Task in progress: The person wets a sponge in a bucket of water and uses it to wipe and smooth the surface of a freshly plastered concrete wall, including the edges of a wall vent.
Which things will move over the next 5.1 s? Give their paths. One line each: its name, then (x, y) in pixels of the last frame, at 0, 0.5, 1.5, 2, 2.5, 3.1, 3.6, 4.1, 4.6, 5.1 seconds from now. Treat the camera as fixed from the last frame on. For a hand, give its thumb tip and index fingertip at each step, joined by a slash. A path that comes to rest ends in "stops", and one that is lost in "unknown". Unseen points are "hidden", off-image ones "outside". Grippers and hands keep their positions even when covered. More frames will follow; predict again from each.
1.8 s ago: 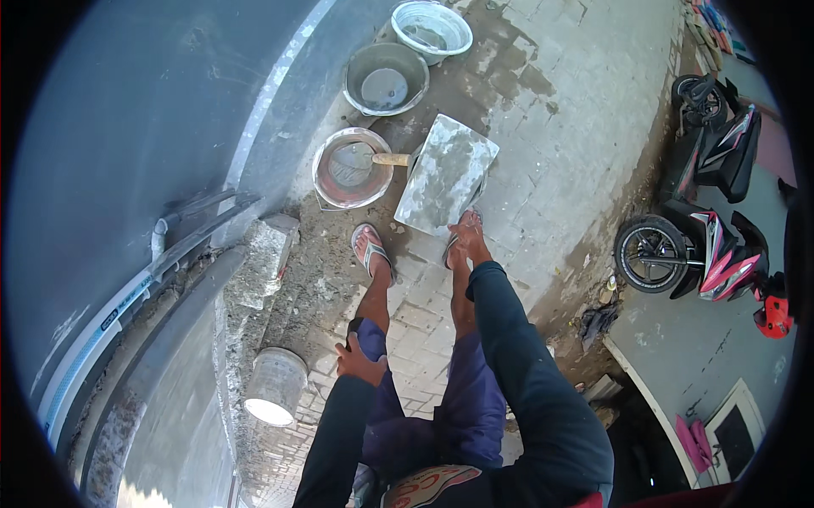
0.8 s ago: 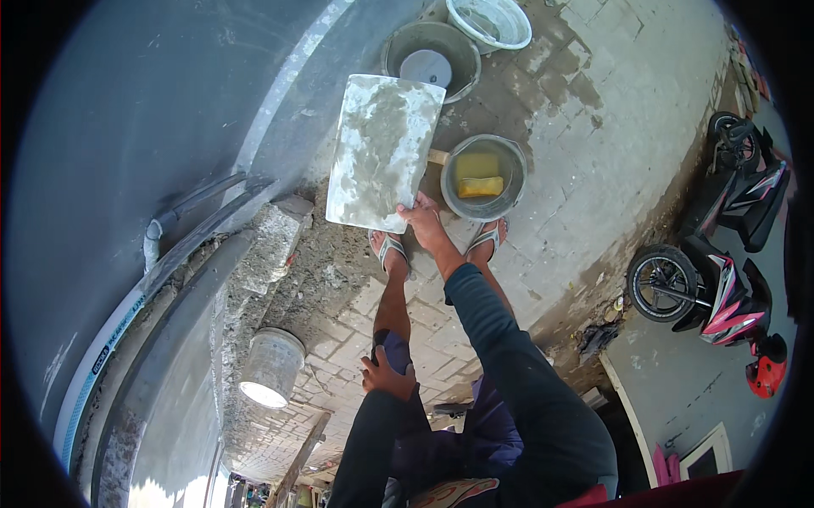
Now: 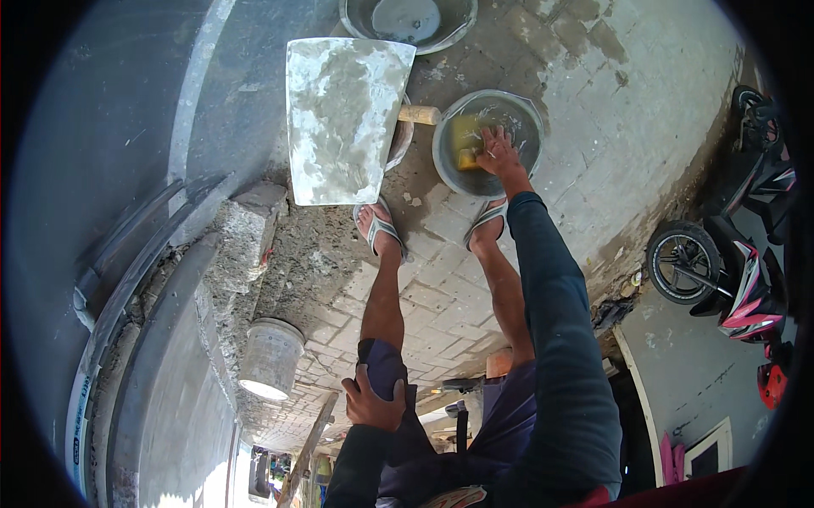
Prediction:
large square yellow sponge: (467, 131) (467, 131) (495, 151) (489, 136) (504, 144) outside outside outside (283, 484) (254, 471)
small narrow worn yellow sponge: (472, 159) (479, 151) (515, 171) (508, 167) (528, 165) hidden outside outside hidden hidden
left hand: (399, 382)/(363, 362) (400, 378)/(365, 358) (460, 295)/(431, 259) (487, 123)/(467, 122) (503, 122)/(483, 123) outside outside outside (294, 483)/(282, 475) (256, 471)/(246, 463)
right hand: (475, 153)/(480, 125) (466, 148)/(473, 133) (500, 152)/(502, 135) (509, 120)/(486, 136) (511, 135)/(495, 145) unknown

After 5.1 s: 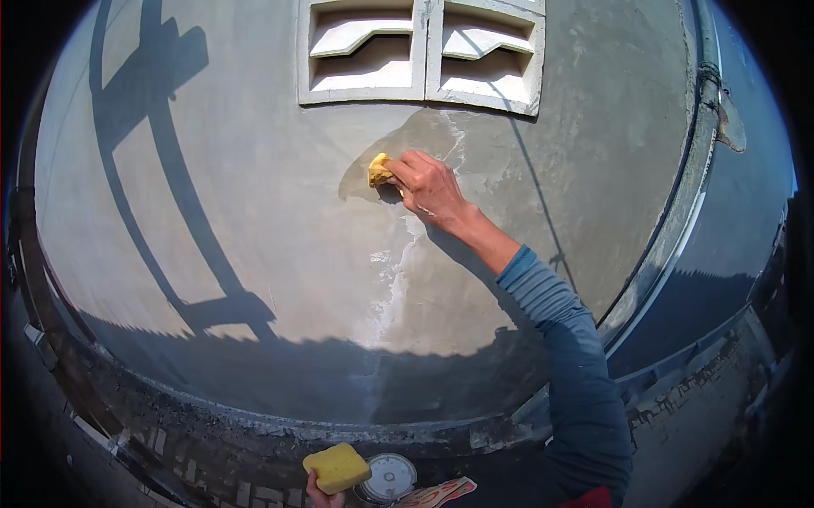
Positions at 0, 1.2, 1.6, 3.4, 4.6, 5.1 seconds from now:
small narrow worn yellow sponge: (380, 171) (314, 94) (552, 6) outside (569, 1) (543, 96)
left hand: (308, 467)/(321, 454) (300, 477)/(306, 466) (326, 490)/(307, 473) unknown
right hand: (399, 176)/(391, 163) (334, 94)/(340, 90) outside outside outside (548, 71)/(552, 67)

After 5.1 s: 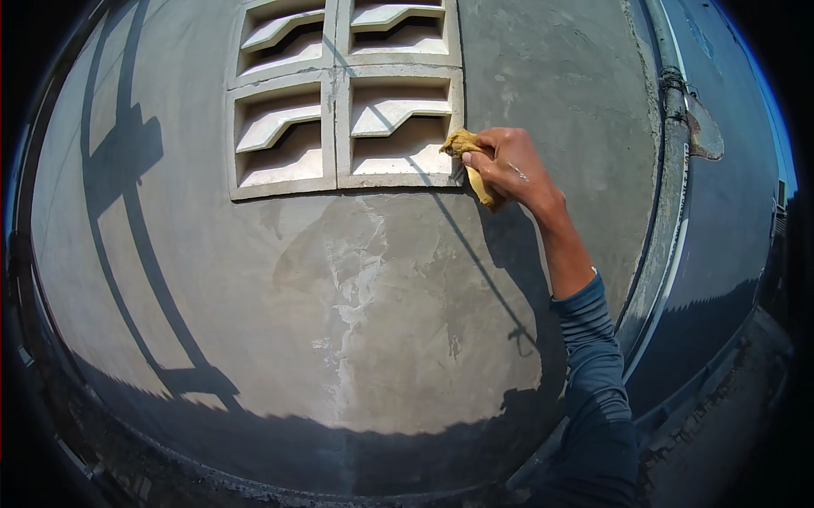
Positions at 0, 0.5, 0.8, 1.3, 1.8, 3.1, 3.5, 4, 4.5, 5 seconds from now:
large square yellow sponge: hidden outside outside outside outside outside (291, 422) (294, 478) (307, 502) outside
small narrow worn yellow sponge: (469, 160) (456, 224) (433, 191) (386, 195) (397, 151) (324, 275) (348, 294) (377, 317) (320, 399) (281, 324)
left hand: outside outside outside outside outside (264, 504)/(268, 498) (301, 430)/(287, 404) (267, 471)/(276, 463) (278, 505)/(290, 494) outside
right hand: (471, 130)/(478, 125) (463, 200)/(470, 201) (450, 170)/(458, 165) (378, 182)/(390, 179) (413, 151)/(420, 146) (339, 271)/(342, 263) (305, 402)/(308, 397) (377, 305)/(380, 295) (333, 395)/(329, 387) (293, 318)/(281, 309)

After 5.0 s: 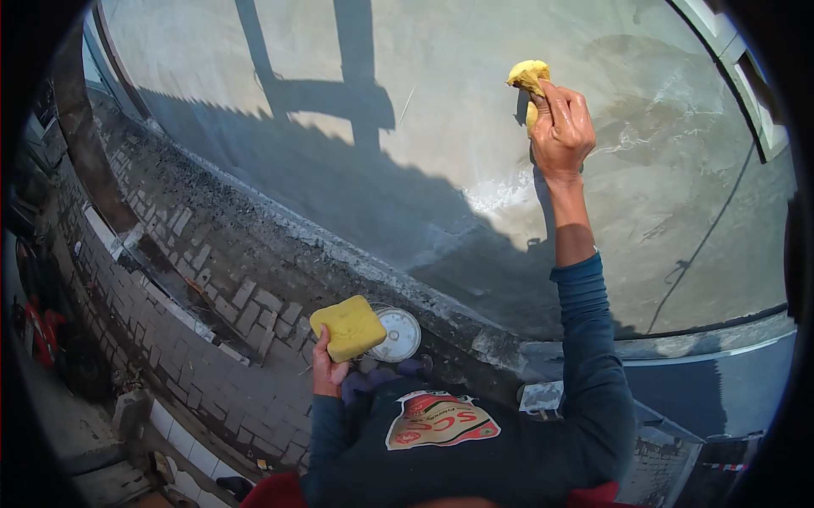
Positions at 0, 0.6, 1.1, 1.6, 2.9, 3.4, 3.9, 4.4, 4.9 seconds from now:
large square yellow sponge: (348, 328) (331, 279) outside (389, 201) (465, 161) (344, 295) (319, 325) (341, 313) (352, 319)
small narrow worn yellow sponge: (529, 86) (398, 123) (529, 309) (538, 222) (659, 224) (680, 193) (635, 125) (702, 122) (699, 129)
left hand: (321, 323)/(338, 313) (312, 263)/(326, 258) (475, 25)/outside (395, 193)/(388, 189) (469, 180)/(476, 161) (346, 281)/(344, 276) (316, 310)/(314, 306) (326, 302)/(338, 298) (329, 307)/(347, 301)
right hand: (545, 89)/(547, 74) (421, 127)/(416, 118) (536, 293)/(524, 293) (553, 210)/(538, 200) (679, 225)/(665, 201) (702, 195)/(702, 175) (635, 155)/(648, 131) (686, 146)/(697, 130) (667, 154)/(680, 133)

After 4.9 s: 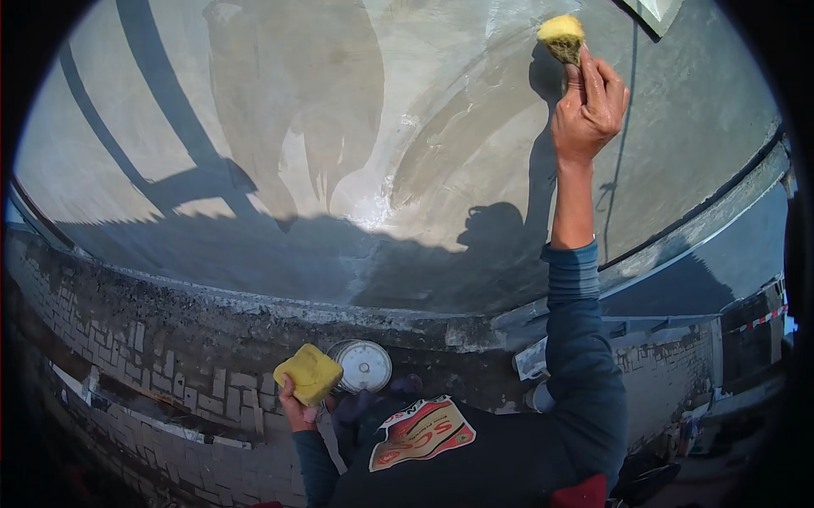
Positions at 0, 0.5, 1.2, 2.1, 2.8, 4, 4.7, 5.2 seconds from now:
large square yellow sponge: (309, 373) (306, 382) (332, 362) (320, 400) (319, 402) (483, 54) (366, 322) (543, 73)
small narrow worn yellow sponge: (562, 39) (506, 120) (476, 245) (564, 48) (436, 97) (495, 282) (400, 169) (449, 299)
left hand: (282, 371)/(298, 358) (279, 379)/(295, 366) (303, 356)/(320, 345) (292, 400)/(306, 385) (293, 401)/(305, 388) (446, 91)/(505, 68) (369, 321)/(360, 312) (460, 104)/(514, 65)
right hand: (537, 84)/(539, 55) (520, 145)/(520, 123) (490, 230)/(466, 223) (564, 67)/(577, 44) (466, 124)/(453, 95) (502, 289)/(500, 274) (436, 180)/(421, 163) (461, 304)/(455, 292)

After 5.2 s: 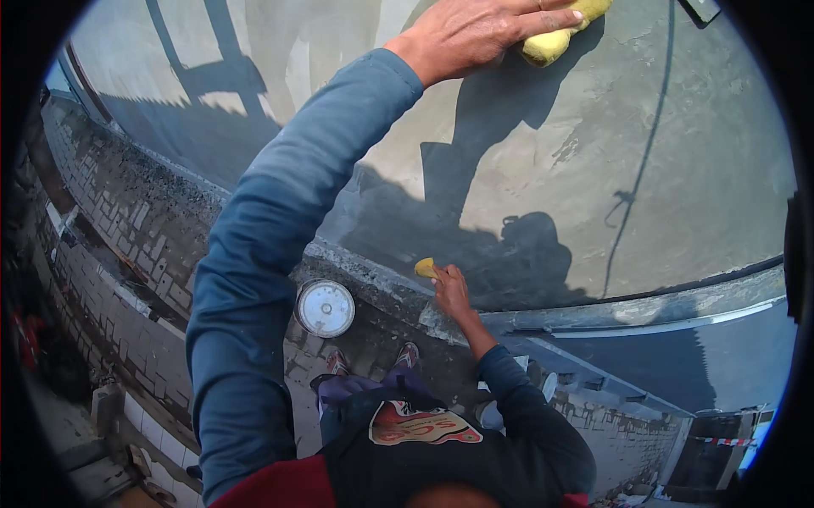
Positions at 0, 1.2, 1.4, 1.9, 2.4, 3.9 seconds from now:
large square yellow sponge: (560, 25) (334, 230) (386, 316) (418, 399) (411, 420) (433, 421)
small narrow worn yellow sponge: (426, 268) (478, 416) (480, 459) (479, 422) hidden (504, 433)
left hand: (462, 40)/(521, 6) (325, 219)/(324, 206) (392, 308)/(389, 303) (421, 389)/(413, 390) (415, 412)/(405, 414) (435, 412)/(427, 410)
right hand: (436, 278)/(435, 264) (481, 398)/(473, 410) (491, 450)/(485, 459) (484, 419)/(483, 422) (467, 421)/(468, 421) (514, 427)/(511, 428)

